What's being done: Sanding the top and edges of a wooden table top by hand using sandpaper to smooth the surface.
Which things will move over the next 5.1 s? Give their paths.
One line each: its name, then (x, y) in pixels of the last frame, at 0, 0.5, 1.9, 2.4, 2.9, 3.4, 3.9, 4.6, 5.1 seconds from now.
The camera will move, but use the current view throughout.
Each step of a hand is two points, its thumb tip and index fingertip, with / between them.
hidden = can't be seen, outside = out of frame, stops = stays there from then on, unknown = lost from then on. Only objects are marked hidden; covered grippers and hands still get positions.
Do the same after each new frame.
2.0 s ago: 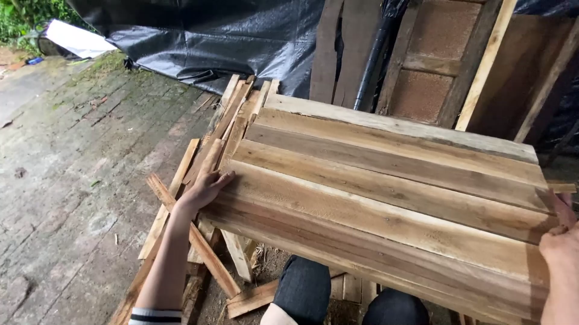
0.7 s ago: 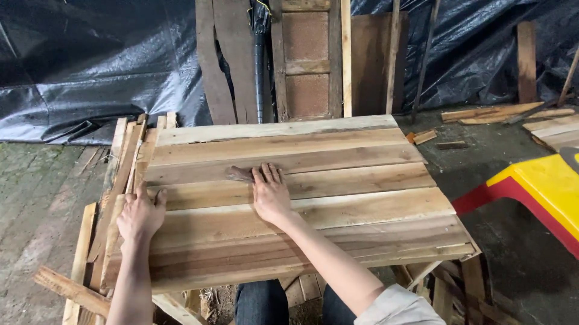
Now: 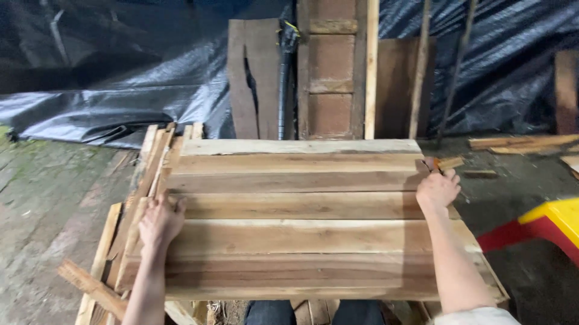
folded brown sandpaper: (431, 166) (265, 153) (390, 142) (238, 143) (276, 142) (401, 148) (293, 173) (446, 210) (260, 237)
right hand: (428, 177)/(431, 176) (273, 171)/(273, 163) (389, 153)/(390, 149) (247, 156)/(239, 144) (286, 149)/(283, 148) (406, 164)/(399, 149) (306, 189)/(303, 187) (452, 232)/(447, 236) (274, 257)/(270, 246)

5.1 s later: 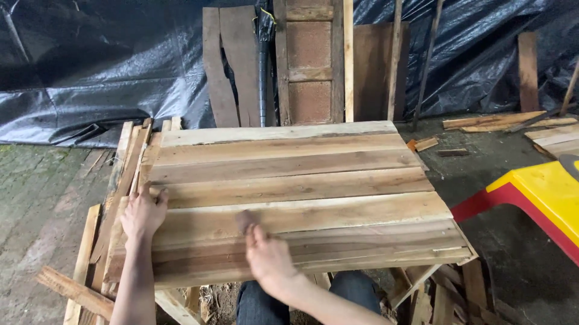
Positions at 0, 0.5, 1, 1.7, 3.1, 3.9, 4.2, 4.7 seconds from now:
folded brown sandpaper: (245, 221) (351, 208) (372, 207) (400, 199) (414, 173) (268, 158) (369, 141) (275, 136)
right hand: (261, 239)/(256, 229) (364, 215)/(359, 215) (377, 221)/(373, 248) (412, 222)/(411, 211) (407, 188)/(408, 192) (283, 171)/(278, 169) (377, 152)/(375, 159) (275, 143)/(271, 157)

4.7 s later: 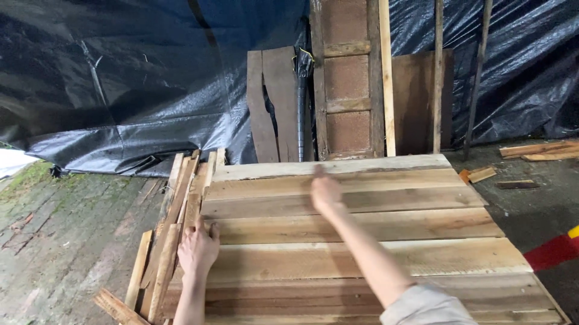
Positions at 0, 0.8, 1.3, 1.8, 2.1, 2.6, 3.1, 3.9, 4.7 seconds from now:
folded brown sandpaper: (319, 172) (363, 157) (242, 164) (286, 162) (393, 162) (364, 171) (369, 189) (296, 226) (371, 228)
right hand: (320, 179)/(316, 192) (365, 172)/(367, 180) (243, 165)/(245, 169) (298, 173)/(293, 168) (402, 174)/(398, 174) (370, 191)/(373, 192) (382, 211)/(382, 217) (321, 252)/(309, 232) (383, 261)/(379, 269)

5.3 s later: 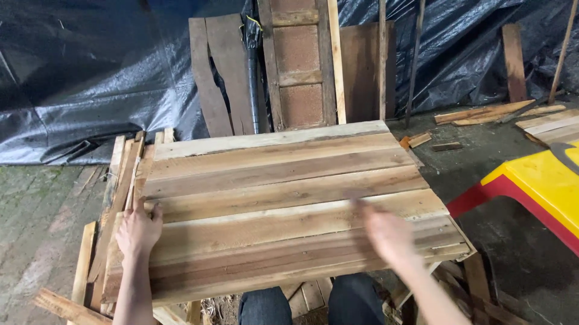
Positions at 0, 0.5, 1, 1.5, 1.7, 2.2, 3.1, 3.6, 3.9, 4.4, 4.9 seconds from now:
folded brown sandpaper: (356, 204) (360, 213) (302, 224) (412, 213) (317, 225) (357, 210) (371, 204) (218, 247) (155, 270) (141, 259) (276, 202)
right hand: (369, 224)/(365, 226) (370, 240)/(371, 242) (324, 245)/(311, 224) (409, 227)/(411, 255) (314, 230)/(319, 262) (370, 233)/(360, 209) (375, 225)/(377, 216) (230, 284)/(219, 251) (162, 305)/(158, 277) (151, 276)/(155, 266) (285, 229)/(282, 219)

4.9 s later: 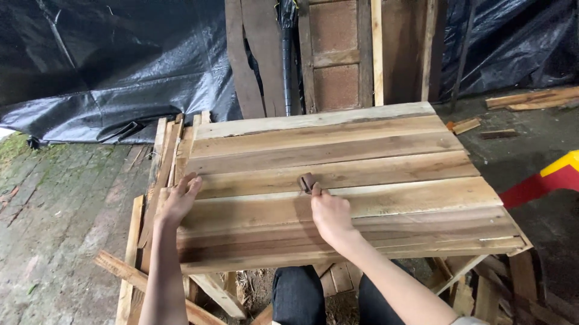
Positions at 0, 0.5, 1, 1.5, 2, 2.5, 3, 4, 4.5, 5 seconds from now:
folded brown sandpaper: (308, 182) (204, 209) (328, 185) (461, 179) (356, 188) (458, 158) (269, 175) (413, 154) (253, 168) (197, 172)
left hand: (199, 178)/(194, 176) (205, 182)/(197, 176) (210, 187)/(195, 173) (208, 188)/(193, 176) (209, 187)/(194, 175) (207, 188)/(193, 175) (208, 188)/(194, 175) (206, 187)/(192, 174) (196, 185)/(183, 181) (192, 181)/(185, 181)
right hand: (317, 209)/(314, 200) (212, 231)/(212, 214) (342, 212)/(338, 217) (466, 204)/(464, 215) (365, 189)/(365, 212) (450, 175)/(451, 184) (286, 195)/(277, 177) (406, 174)/(407, 181) (253, 185)/(254, 187) (210, 181)/(209, 171)

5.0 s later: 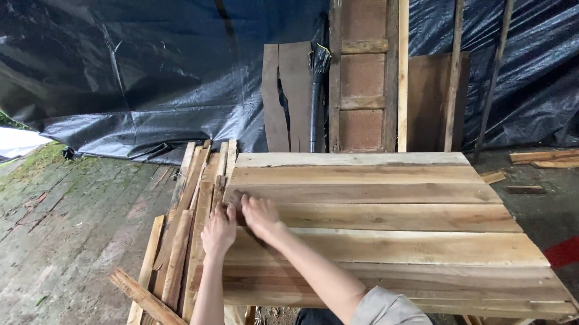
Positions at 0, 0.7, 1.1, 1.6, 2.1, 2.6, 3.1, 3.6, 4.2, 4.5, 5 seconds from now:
folded brown sandpaper: (238, 198) (428, 176) (449, 176) (373, 166) (412, 159) (395, 149) (404, 147) (300, 153) (264, 151) (339, 148) (453, 154)
right hand: (250, 209)/(248, 198) (436, 189)/(431, 196) (442, 189)/(442, 200) (382, 172)/(380, 182) (410, 172)/(408, 181) (401, 162)/(401, 171) (398, 162)/(400, 170) (305, 156)/(298, 154) (274, 161)/(272, 163) (344, 158)/(343, 160) (452, 167)/(449, 171)

